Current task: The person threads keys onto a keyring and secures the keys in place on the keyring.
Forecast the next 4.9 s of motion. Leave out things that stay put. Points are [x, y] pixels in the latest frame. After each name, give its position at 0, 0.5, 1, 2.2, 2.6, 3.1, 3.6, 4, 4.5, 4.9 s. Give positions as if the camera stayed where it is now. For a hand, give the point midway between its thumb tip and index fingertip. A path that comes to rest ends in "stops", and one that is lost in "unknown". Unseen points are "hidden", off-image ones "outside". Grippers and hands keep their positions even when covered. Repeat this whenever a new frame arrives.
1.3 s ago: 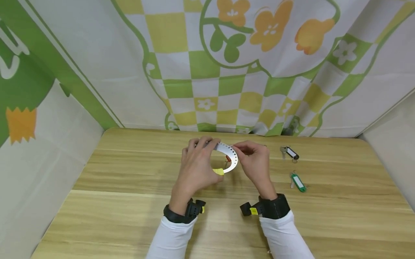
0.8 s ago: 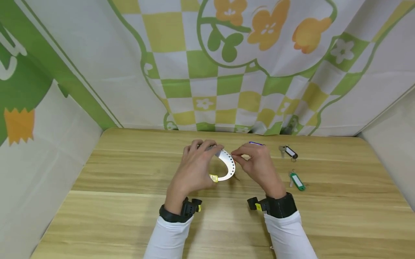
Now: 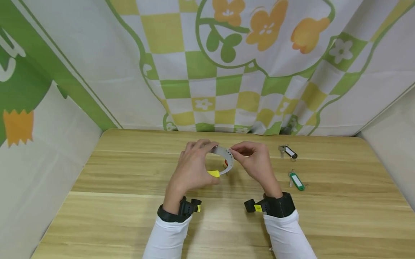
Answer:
perforated metal keyring with yellow grip: [217, 159] [217, 159] [214, 167] [214, 163] [215, 168] [213, 173] [218, 164] [221, 158] [220, 165] [218, 160]
key with red tag: [226, 163] [226, 164] hidden hidden [234, 169] [231, 173] [237, 168] [231, 167] [239, 167] [235, 166]
left hand: [214, 161] [214, 161] [212, 169] [211, 165] [214, 171] [211, 174] [214, 168] [216, 161] [217, 167] [213, 163]
right hand: [224, 150] [224, 151] [224, 160] [223, 154] [223, 160] [221, 165] [226, 157] [229, 151] [227, 156] [225, 153]

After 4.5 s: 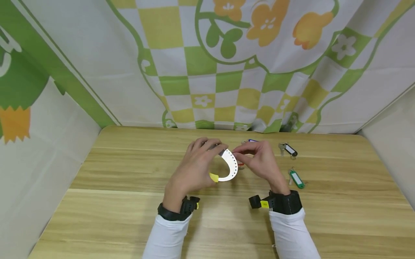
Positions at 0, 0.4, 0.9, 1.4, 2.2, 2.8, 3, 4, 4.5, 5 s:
perforated metal keyring with yellow grip: [220, 163] [217, 158] [220, 156] [218, 162] [221, 159] [219, 159] [218, 158] [212, 149] [209, 148] [213, 150]
key with red tag: [239, 165] [235, 164] [228, 166] [236, 162] hidden hidden [226, 160] [218, 151] [213, 151] [219, 152]
left hand: [217, 165] [213, 161] [216, 159] [215, 165] [216, 160] [215, 160] [215, 159] [209, 152] [206, 151] [209, 153]
right hand: [227, 154] [225, 151] [228, 147] [225, 153] [226, 150] [226, 148] [226, 147] [247, 143] [257, 143] [255, 142]

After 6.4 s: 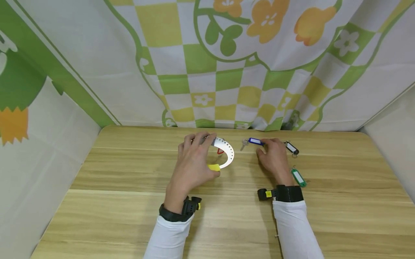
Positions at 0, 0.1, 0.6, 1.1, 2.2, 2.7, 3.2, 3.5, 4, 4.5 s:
key with blue tag: [255, 141] [255, 141] [252, 142] [252, 142] [250, 147] [247, 147] [245, 146] stops
right hand: [253, 144] [253, 145] [251, 147] [249, 144] [245, 139] [242, 138] stops

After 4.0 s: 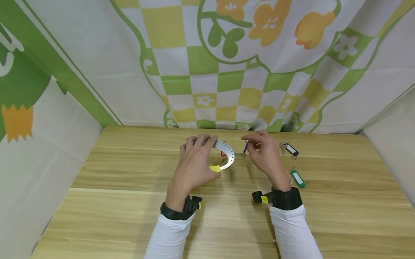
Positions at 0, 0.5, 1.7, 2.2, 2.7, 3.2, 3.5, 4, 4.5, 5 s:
key with blue tag: [246, 148] [244, 149] [247, 146] [244, 146] [239, 147] [237, 151] [236, 154] [234, 161] stops
right hand: [240, 141] [240, 139] [242, 137] [241, 137] [238, 140] [234, 144] [233, 145] [231, 148] stops

